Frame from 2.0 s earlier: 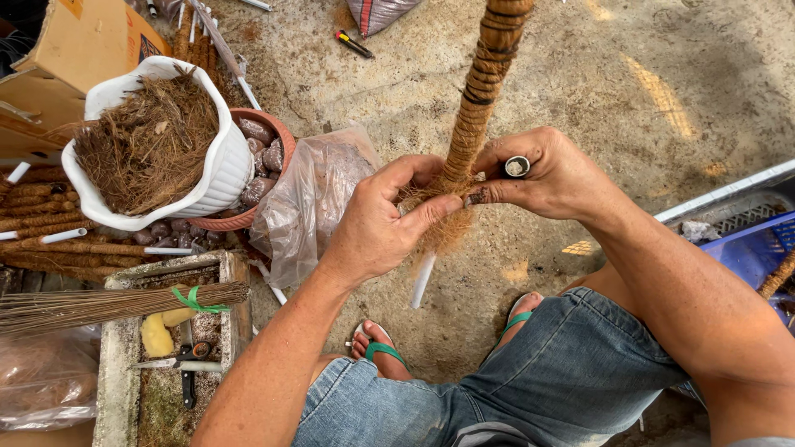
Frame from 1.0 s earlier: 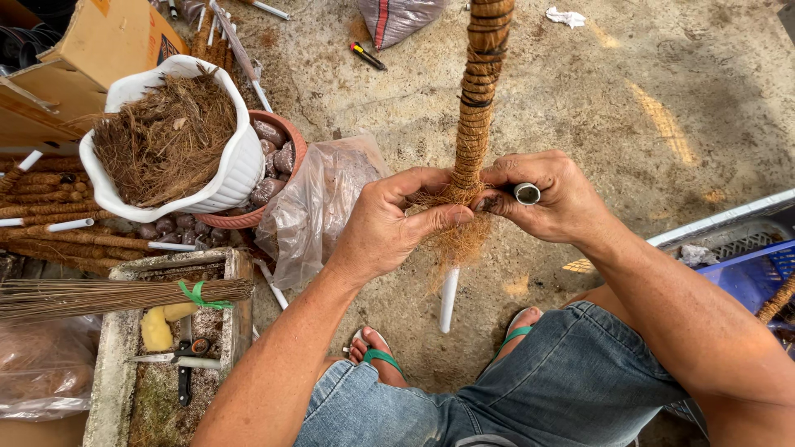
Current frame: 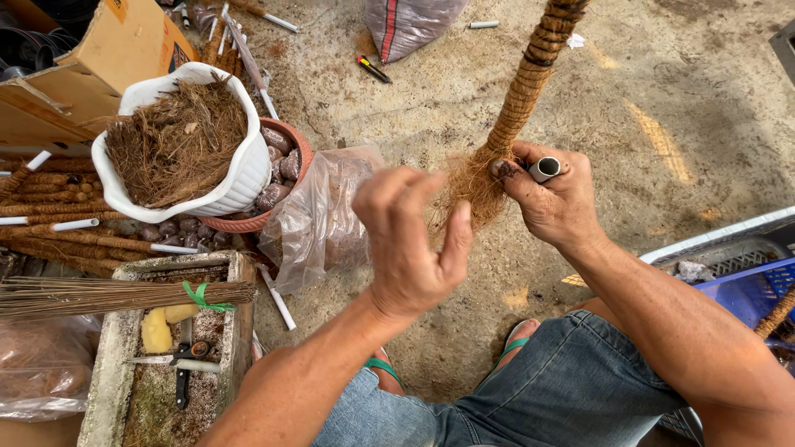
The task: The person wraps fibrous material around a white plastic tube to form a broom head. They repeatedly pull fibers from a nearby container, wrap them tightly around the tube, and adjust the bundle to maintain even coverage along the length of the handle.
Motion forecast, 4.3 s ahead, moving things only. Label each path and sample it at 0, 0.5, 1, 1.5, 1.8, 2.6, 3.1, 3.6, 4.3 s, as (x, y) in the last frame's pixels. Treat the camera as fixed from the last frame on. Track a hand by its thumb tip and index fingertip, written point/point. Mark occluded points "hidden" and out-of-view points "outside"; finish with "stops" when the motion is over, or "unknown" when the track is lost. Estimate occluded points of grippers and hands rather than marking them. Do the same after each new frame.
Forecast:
white tube wrapped in brown fiber: (497, 149) (492, 144) (491, 148) (488, 155) (488, 156) (482, 168) (482, 171) stops
short pipe spool of thread: (545, 169) (533, 177) (533, 180) (533, 187) (534, 186) (554, 180) (547, 197) (540, 211) (554, 193)
left hand: (472, 206)/(440, 165) (490, 207)/(468, 156) (487, 205)/(468, 152) (483, 199)/(465, 145) (484, 199)/(471, 144) (467, 197)/(475, 160) (472, 200)/(474, 150) (451, 195)/(469, 147) (478, 200)/(475, 148)
right hand: (500, 172)/(493, 154) (491, 171)/(487, 150) (488, 176)/(484, 153) (486, 185)/(482, 165) (490, 182)/(481, 170) (506, 190)/(491, 185) (485, 198)/(490, 184) (481, 195)/(487, 185) (513, 182)/(494, 201)

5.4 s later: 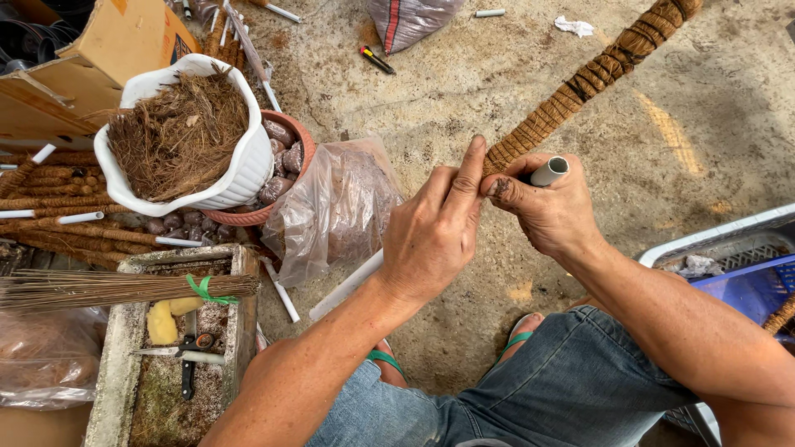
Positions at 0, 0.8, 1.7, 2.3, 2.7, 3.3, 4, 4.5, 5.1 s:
white tube wrapped in brown fiber: (492, 164) (484, 164) (472, 161) (417, 149) (430, 164) (423, 193) (419, 219) (426, 234) (477, 245)
short pipe spool of thread: (549, 171) (550, 178) (530, 202) (510, 217) (489, 250) (508, 256) (529, 239) (539, 221) (538, 202)
left hand: (483, 200)/(478, 137) (473, 184)/(480, 140) (462, 181)/(473, 150) (416, 159)/(405, 113) (432, 176)/(424, 146) (449, 204)/(451, 168) (469, 231)/(462, 204) (477, 261)/(470, 238) (489, 265)/(483, 238)
right hand: (491, 185)/(491, 185) (515, 182)/(495, 179) (473, 191)/(476, 172) (472, 200)/(468, 184) (486, 241)/(459, 208) (498, 228)/(472, 204) (503, 213)/(491, 199) (507, 215)/(492, 202) (504, 222)/(492, 214)

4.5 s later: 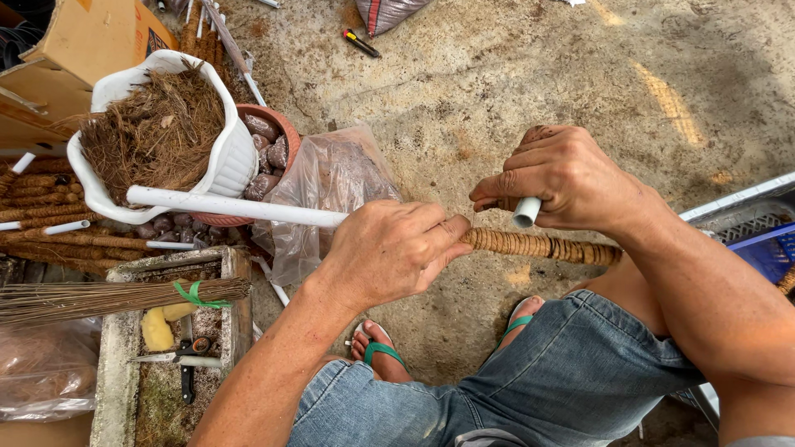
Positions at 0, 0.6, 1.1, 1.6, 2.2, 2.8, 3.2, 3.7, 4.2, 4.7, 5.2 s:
white tube wrapped in brown fiber: (410, 231) (463, 240) (452, 183) (409, 154) (352, 128) (353, 141) (384, 191) (402, 221) (433, 238) (410, 160) (368, 133)
short pipe spool of thread: (528, 210) (527, 189) (518, 181) (482, 228) (514, 188) (460, 269) (498, 287) (554, 178) (549, 131) (507, 145) (486, 233)
left hand: (464, 256)/(456, 233) (476, 261)/(469, 233) (450, 206)/(444, 175) (417, 169)/(413, 152) (365, 125)/(372, 124) (369, 148)/(350, 125) (403, 184)/(409, 159) (439, 234)/(450, 213) (471, 260)/(475, 230) (419, 185)/(418, 148) (382, 146)/(375, 130)
right hand: (495, 206)/(478, 193) (492, 212)/(480, 204) (479, 197)/(477, 204) (467, 220)/(441, 166) (472, 184)/(453, 155) (442, 253)/(443, 236) (492, 263)/(495, 249) (507, 171)/(541, 171) (518, 162)/(549, 159) (483, 166)/(499, 175) (454, 223)/(480, 220)

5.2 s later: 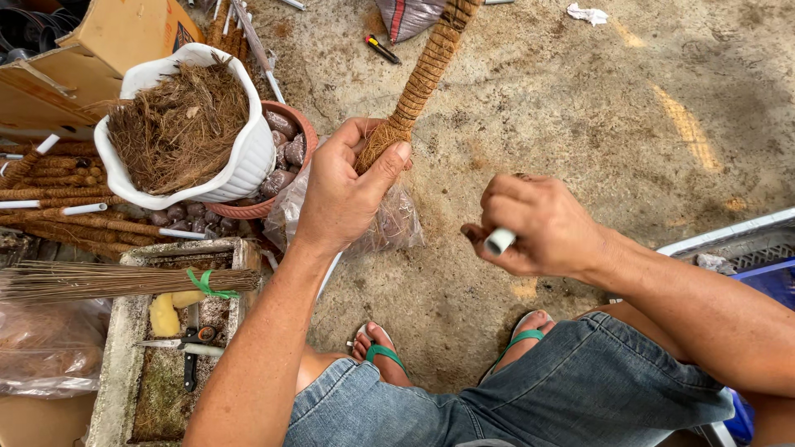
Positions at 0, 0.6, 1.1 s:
white tube wrapped in brown fiber: (393, 134) (416, 195) (423, 229)
short pipe spool of thread: (501, 241) (498, 300) (555, 223)
left hand: (406, 148)/(399, 132) (438, 191)/(436, 185) (452, 238)/(471, 216)
right hand: (469, 229)/(495, 227) (507, 274)/(510, 262) (504, 219)/(540, 214)

